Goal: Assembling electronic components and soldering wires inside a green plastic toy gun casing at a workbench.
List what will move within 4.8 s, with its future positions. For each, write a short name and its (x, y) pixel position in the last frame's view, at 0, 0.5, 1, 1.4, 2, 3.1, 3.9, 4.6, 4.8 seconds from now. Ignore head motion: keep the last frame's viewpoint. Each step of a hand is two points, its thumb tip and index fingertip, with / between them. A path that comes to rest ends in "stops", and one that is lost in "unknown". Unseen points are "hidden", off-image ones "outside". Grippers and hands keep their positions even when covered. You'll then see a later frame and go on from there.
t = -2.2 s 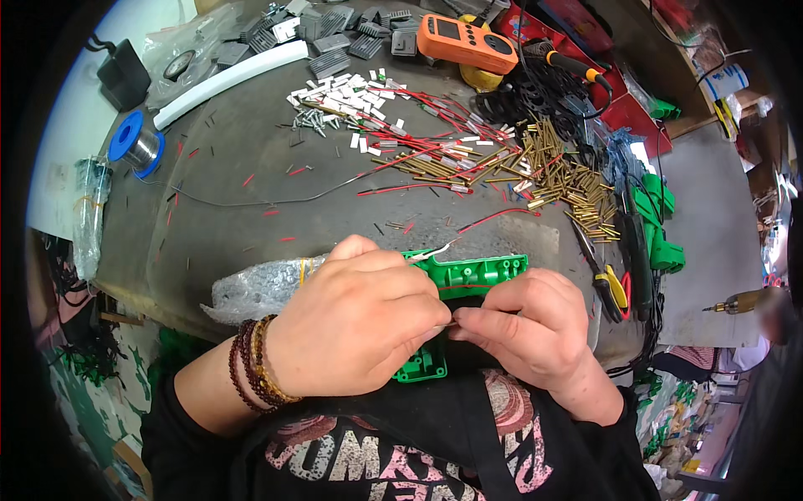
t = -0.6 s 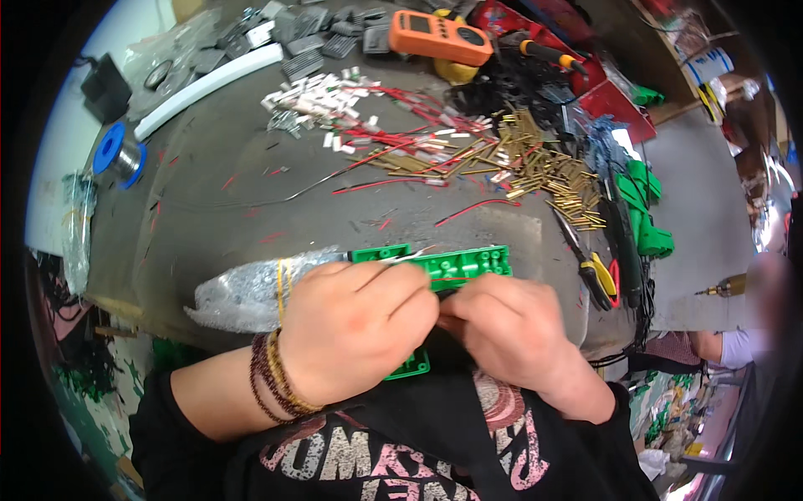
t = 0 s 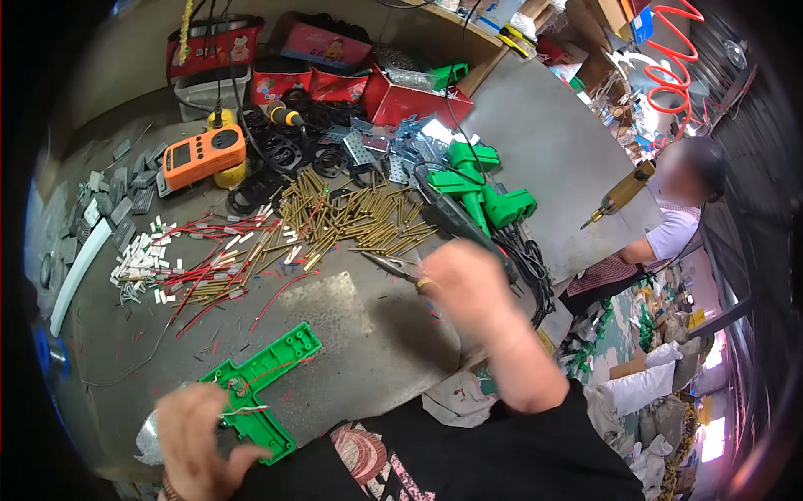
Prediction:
green plastic casing with bubble-wrapped plate: (236, 388) (170, 366) (225, 376) stops
black power cord: (527, 257) (551, 227) (549, 244) (495, 262) (421, 281) (416, 277) (389, 294) (388, 294) (375, 299)
thin white insulating sleeve: hidden hidden hidden hidden hidden hidden (318, 432) (326, 435) (334, 435)
left hand: (258, 447)/(228, 406) (123, 377)/(181, 394) (233, 465)/(197, 372) (432, 421)/(433, 361) (317, 438)/(306, 432) (258, 234)/(262, 223) (305, 443)/(300, 431) (315, 442)/(314, 441) (321, 446)/(318, 442)
right hand: (423, 279)/(417, 272) (553, 237)/(561, 229) (545, 256)/(518, 242) (484, 156)/(444, 117) (343, 428)/(340, 413) (336, 386)/(331, 390) (329, 440)/(339, 433) (340, 447)/(336, 427) (337, 461)/(304, 417)

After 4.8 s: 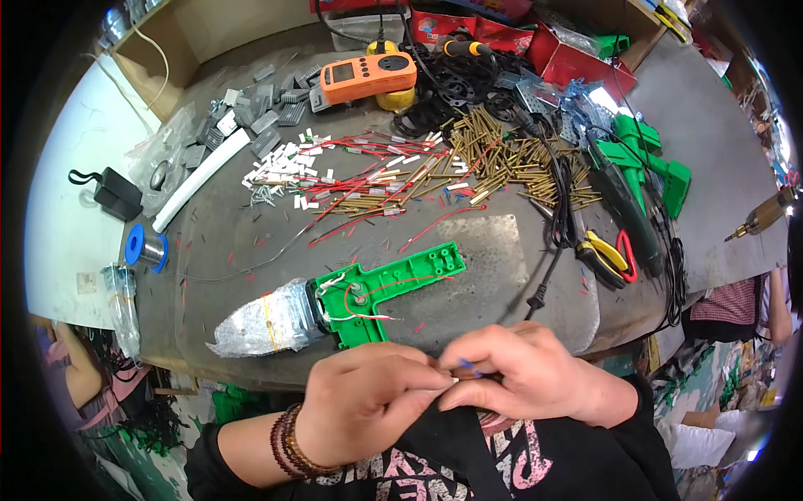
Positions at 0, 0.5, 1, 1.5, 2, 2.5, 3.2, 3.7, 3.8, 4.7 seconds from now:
black power cord: (561, 229) (561, 228) (553, 230) (546, 231) (525, 230) (521, 230) (507, 233) (519, 232) (523, 231) (543, 224)
left hand: (432, 389)/(433, 383) (425, 381)/(424, 372) (431, 398)/(401, 399) (375, 333)/(379, 314) (373, 329)/(376, 313) (372, 328)/(374, 314) (380, 346)/(381, 334) (378, 343)/(374, 335) (376, 343)/(376, 336) (401, 303)/(395, 294)
right hand: (445, 408)/(431, 353) (459, 387)/(465, 364) (445, 391)/(443, 367) (422, 334)/(421, 335) (407, 314)/(413, 319) (406, 323)/(410, 321) (411, 348)/(409, 344) (414, 346)/(406, 334) (414, 343)/(407, 331) (431, 305)/(433, 294)

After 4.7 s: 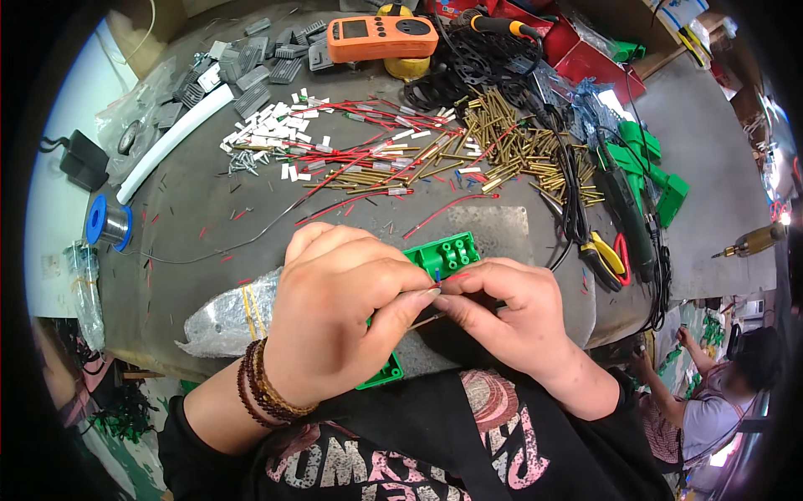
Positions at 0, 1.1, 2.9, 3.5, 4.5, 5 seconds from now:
black power cord: (575, 225) (546, 228) (470, 276) (468, 263) (524, 199) (535, 203)
left hand: (413, 299)/(409, 290) (419, 299)/(424, 290) (431, 306)/(440, 288) (431, 307)/(437, 292) (421, 310)/(431, 251) (424, 312)/(429, 282)
right hand: (444, 302)/(448, 290) (440, 282)/(458, 277) (406, 197)/(424, 193) (415, 173)/(408, 166) (454, 310)/(437, 301) (490, 268)/(494, 261)

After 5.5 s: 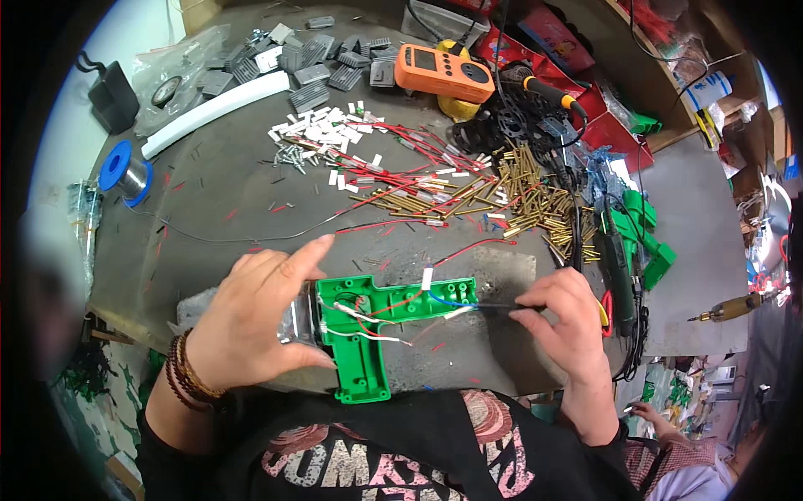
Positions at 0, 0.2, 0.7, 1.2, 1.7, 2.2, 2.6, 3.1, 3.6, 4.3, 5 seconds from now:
black power cord: (573, 257) (573, 259) (521, 302) stops
black and yellow soldering iron: (550, 93) (550, 93) (548, 94) (587, 183) (544, 196) (540, 201) (540, 200) (567, 206) (525, 232) (534, 221) (537, 225)
silver solder wire strand: (282, 237) (282, 237) (337, 216) (324, 240) (345, 236) (345, 240) (348, 239) (175, 243) (346, 313) (345, 289) (349, 308)
left hand: (328, 369)/(323, 242) (324, 374)/(321, 250) (317, 227)/(304, 219) (351, 249)/(348, 242) (369, 243)/(368, 239) (368, 245)/(365, 239) (370, 245)/(370, 239) (288, 313)/(279, 303) (322, 320)/(320, 315) (320, 298)/(315, 292) (320, 305)/(318, 298)
right hand: (517, 317)/(526, 303) (494, 315)/(501, 296) (549, 108)/(569, 77) (626, 173)/(607, 161) (587, 189)/(574, 177) (590, 191)/(575, 177) (592, 192)/(578, 175) (615, 196)/(599, 181) (585, 202)/(562, 193) (589, 196)/(565, 187) (593, 200)/(569, 189)

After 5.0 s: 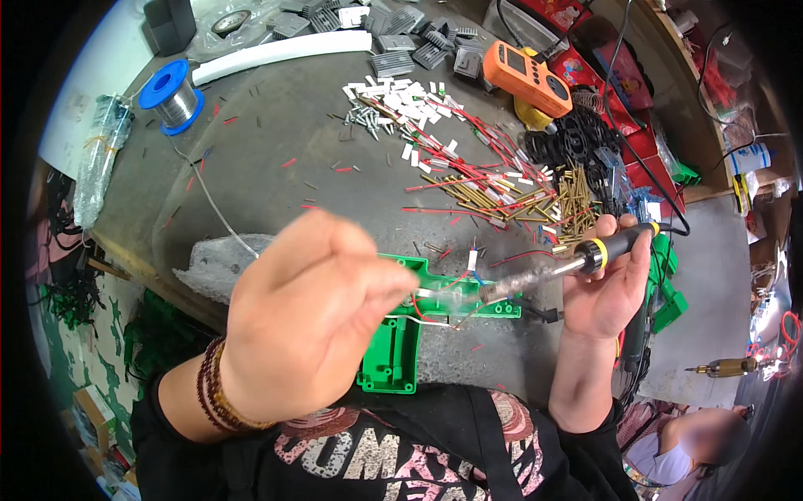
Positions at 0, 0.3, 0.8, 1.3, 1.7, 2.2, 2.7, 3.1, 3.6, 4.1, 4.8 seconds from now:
black power cord: (547, 314) (547, 314) (547, 314) (547, 314) (547, 314) (547, 314) (547, 314) (603, 288) stops
thin white insulating sleeve: (493, 301) (493, 301) (493, 301) (493, 301) (493, 301) (493, 301) (493, 301) (483, 311) (446, 320) (440, 318) (432, 294)
wide white insulating sleeve: (472, 259) (472, 259) (472, 259) (472, 259) (472, 259) (472, 259) (472, 259) (472, 259) (484, 288) (487, 291) (474, 247)
black and yellow soldering iron: (611, 247) (602, 253) (591, 252) (590, 253) (593, 253) (686, 208) (621, 124) stops
silver solder wire strand: (424, 292) (427, 334) (432, 331) (434, 332) (367, 251) (280, 136) stops
left hand: (393, 282)/(398, 274) (399, 344)/(404, 337) (396, 343)/(411, 333) (399, 342)/(416, 331) (322, 255)/(320, 191) (323, 292)/(330, 268) (401, 334)/(422, 323) (399, 332)/(407, 323) (407, 331)/(410, 324) (399, 336)/(411, 322) (362, 344)/(383, 309)
right hand: (647, 235)/(629, 219) (643, 232)/(621, 216) (633, 231)/(612, 215) (632, 231)/(609, 215) (635, 229)/(613, 215) (697, 217)/(701, 201) (537, 288)/(543, 272) (496, 314)/(505, 301) (462, 328)/(470, 315) (464, 324)/(469, 309) (477, 286)/(480, 261)

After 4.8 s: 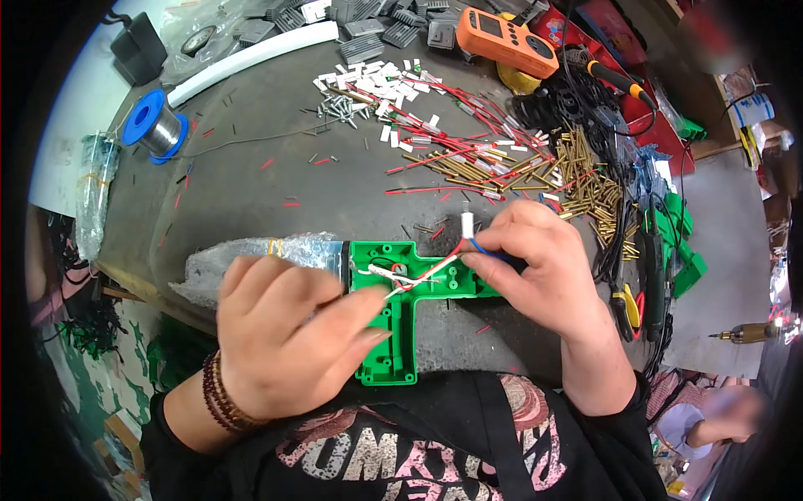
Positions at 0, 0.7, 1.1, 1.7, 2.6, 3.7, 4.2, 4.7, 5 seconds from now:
green plastic casing with bubble-wrapped plate: (383, 274) (383, 274) (383, 274) (380, 257) (373, 259) (364, 265) (349, 285) (366, 261) (373, 274)
gray ribbed plastic piece: hidden hidden hidden (327, 345) (342, 338) stops
small silver metal component: hidden hidden hidden hidden hidden hidden outside (239, 69) (214, 69)
left hand: (358, 338)/(370, 301) (331, 324)/(338, 273) (328, 121)/(337, 93) (336, 353)/(352, 295) (320, 345)/(343, 314) (344, 64)/(352, 28) outside (225, 65)/(233, 31) (200, 21)/(188, 24)
right hand: (476, 266)/(476, 240) (391, 342)/(390, 325) (421, 382)/(397, 363) (413, 369)/(394, 363) (408, 364)/(395, 358) (406, 371)/(377, 361) (400, 367)/(366, 343) (402, 374)/(381, 356) (421, 382)/(400, 361)

